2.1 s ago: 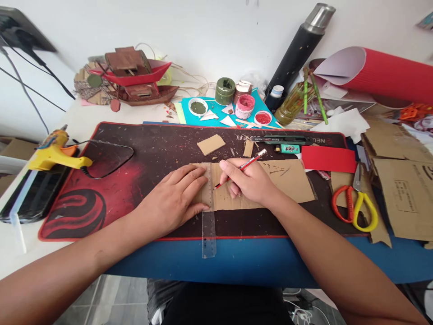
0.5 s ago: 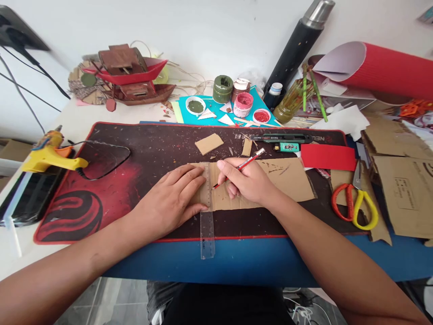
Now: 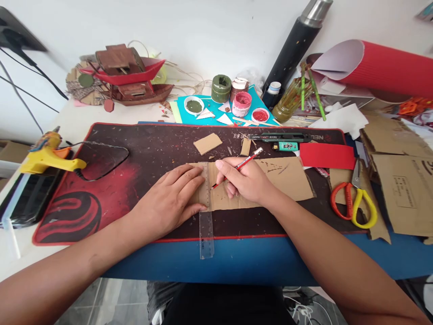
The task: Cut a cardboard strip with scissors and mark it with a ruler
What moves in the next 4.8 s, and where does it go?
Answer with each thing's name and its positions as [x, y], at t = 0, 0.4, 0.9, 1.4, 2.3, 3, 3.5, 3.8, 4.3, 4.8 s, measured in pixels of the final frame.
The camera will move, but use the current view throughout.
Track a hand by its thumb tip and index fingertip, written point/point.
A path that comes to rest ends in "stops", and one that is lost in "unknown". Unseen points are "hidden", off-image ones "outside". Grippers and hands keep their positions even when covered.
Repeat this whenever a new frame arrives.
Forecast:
red pencil: [237, 167] [237, 168] [237, 167] [237, 168] [237, 168] [237, 167] [237, 167] [237, 167] [240, 161] [246, 171]
left hand: [207, 206]/[209, 179] [207, 206]/[208, 178] [207, 207]/[209, 179] [207, 207]/[206, 179] [206, 205]/[205, 187] stops
right hand: [214, 161]/[219, 183] [213, 161]/[219, 184] [212, 160]/[219, 184] [212, 161]/[219, 183] [212, 160]/[219, 183] [213, 159]/[219, 183] [213, 159]/[219, 183] [213, 160]/[219, 183] [220, 149]/[223, 173] [224, 157]/[227, 182]

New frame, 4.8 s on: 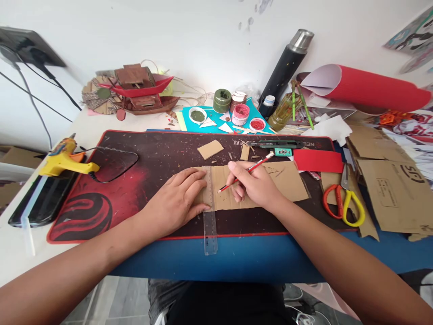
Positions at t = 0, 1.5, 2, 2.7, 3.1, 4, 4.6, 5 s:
red pencil: [246, 172] [244, 189] [245, 190] [244, 189] [244, 189] [253, 181] [250, 184] [246, 188]
clear plastic ruler: [210, 210] [209, 209] [209, 209] [209, 210] [209, 210] [204, 211] [200, 212] [200, 212]
left hand: [208, 205]/[207, 187] [211, 206]/[207, 187] [211, 206]/[208, 186] [210, 206]/[208, 187] [210, 206]/[209, 187] [207, 207]/[204, 189] [201, 204]/[198, 191] [202, 204]/[197, 191]
right hand: [226, 160]/[229, 183] [225, 179]/[223, 200] [224, 180]/[223, 201] [224, 180]/[224, 201] [223, 180]/[224, 201] [238, 167]/[233, 189] [232, 171]/[229, 194] [227, 178]/[226, 199]

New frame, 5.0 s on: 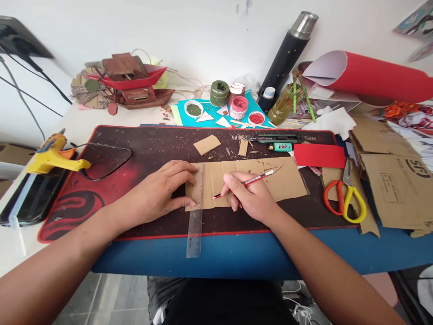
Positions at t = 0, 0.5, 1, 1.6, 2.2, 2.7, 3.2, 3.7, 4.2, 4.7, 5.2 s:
red pencil: [244, 184] [242, 186] [241, 186] [242, 186] [242, 186] [248, 177] [240, 158] [240, 161] stops
right hand: [223, 175]/[223, 196] [222, 177]/[221, 198] [221, 178]/[222, 198] [220, 177]/[222, 198] [220, 177]/[221, 198] [230, 162]/[228, 187] [221, 143]/[221, 167] [221, 146]/[219, 169] [220, 149]/[218, 170] stops

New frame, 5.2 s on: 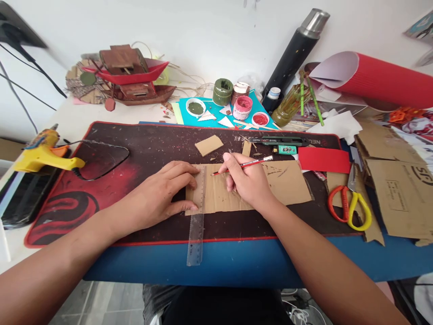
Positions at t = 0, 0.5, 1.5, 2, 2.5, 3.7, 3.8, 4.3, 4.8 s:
right hand: [223, 152]/[221, 173] [223, 151]/[220, 173] [222, 151]/[219, 169] [223, 150]/[219, 168] [224, 149]/[221, 168] [227, 152]/[223, 176] [228, 155]/[225, 180] [221, 161]/[222, 185] [220, 162]/[222, 186]

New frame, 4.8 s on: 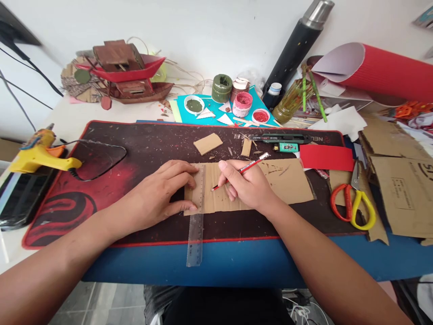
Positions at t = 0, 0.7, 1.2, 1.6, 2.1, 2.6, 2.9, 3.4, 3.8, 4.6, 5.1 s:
red pencil: [239, 172] [239, 171] [239, 171] [239, 171] [249, 164] [268, 156] [292, 149] [296, 148] [300, 147] [298, 151] [287, 153]
small cardboard rectangle: [208, 143] [208, 143] [208, 143] [208, 143] [208, 143] [208, 143] [208, 143] [227, 134] [249, 138] [257, 133] [257, 133]
left hand: [198, 205]/[193, 191] [198, 205]/[193, 191] [198, 205]/[193, 191] [197, 205]/[193, 191] [197, 204]/[192, 192] [198, 192]/[202, 180] [204, 157]/[199, 147] [228, 144]/[224, 132] [249, 151]/[249, 140] [228, 143]/[227, 124] [218, 229]/[216, 208]
right hand: [219, 161]/[221, 186] [218, 159]/[221, 185] [217, 160]/[221, 185] [218, 160]/[221, 185] [234, 147]/[226, 170] [259, 134]/[245, 156] [285, 123]/[267, 146] [294, 122]/[272, 145] [302, 120]/[277, 144] [295, 124]/[271, 149] [279, 128]/[261, 151]

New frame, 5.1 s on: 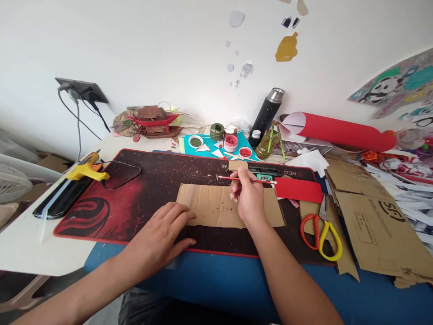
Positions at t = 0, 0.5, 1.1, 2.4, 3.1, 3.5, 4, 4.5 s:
red pencil: [247, 180] [240, 181] [224, 186] [242, 181] [213, 211] [224, 199] [230, 167] [230, 168]
clear plastic ruler: [181, 223] [181, 212] [176, 196] [179, 186] [179, 168] [185, 176] [193, 191] [192, 191]
long cardboard strip: [227, 206] [227, 206] [223, 209] [222, 218] [193, 231] [185, 235] [188, 229] [188, 229]
left hand: [195, 237]/[196, 219] [184, 221]/[187, 212] [174, 202]/[180, 198] [168, 185]/[180, 185] [174, 170]/[183, 170] [173, 180]/[181, 179] [182, 205]/[193, 201] [182, 208]/[195, 200]
right hand: [238, 163]/[232, 177] [229, 166]/[226, 180] [213, 174]/[213, 189] [225, 172]/[227, 180] [198, 197]/[197, 205] [213, 185]/[208, 196] [219, 153]/[217, 166] [218, 159]/[215, 169]

